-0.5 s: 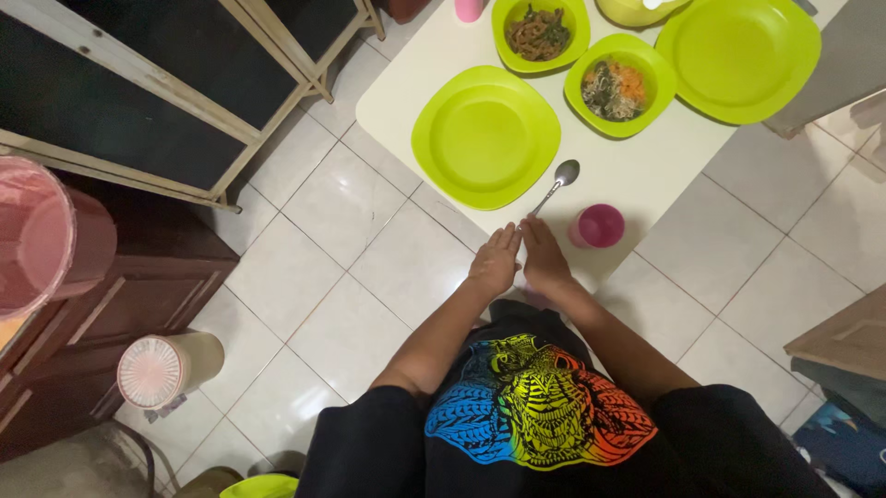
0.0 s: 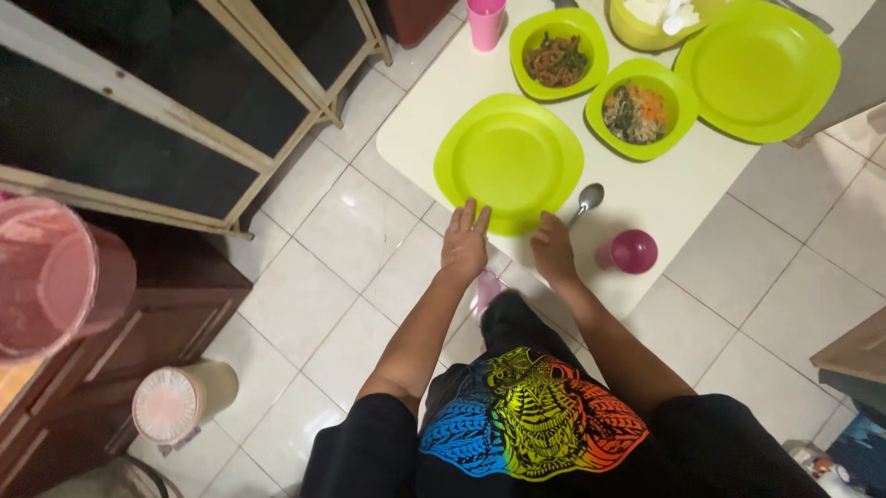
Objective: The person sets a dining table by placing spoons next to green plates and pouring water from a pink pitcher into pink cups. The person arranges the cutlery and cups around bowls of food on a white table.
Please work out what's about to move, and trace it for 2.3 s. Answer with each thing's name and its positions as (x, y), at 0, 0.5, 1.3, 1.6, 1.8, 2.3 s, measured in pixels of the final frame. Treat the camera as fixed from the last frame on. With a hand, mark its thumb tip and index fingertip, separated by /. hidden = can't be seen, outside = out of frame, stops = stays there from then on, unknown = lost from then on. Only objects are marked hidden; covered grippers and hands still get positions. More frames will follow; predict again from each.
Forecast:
left hand: (482, 241)/(486, 207) (471, 234)/(486, 200) (468, 198)/(483, 175) (459, 196)/(474, 176) (458, 193)/(473, 173) (466, 189)/(472, 179)
right hand: (539, 234)/(545, 212) (528, 180)/(548, 156) (514, 105)/(518, 96) (524, 95)/(532, 87) (551, 108)/(560, 107) (501, 181)/(516, 166)

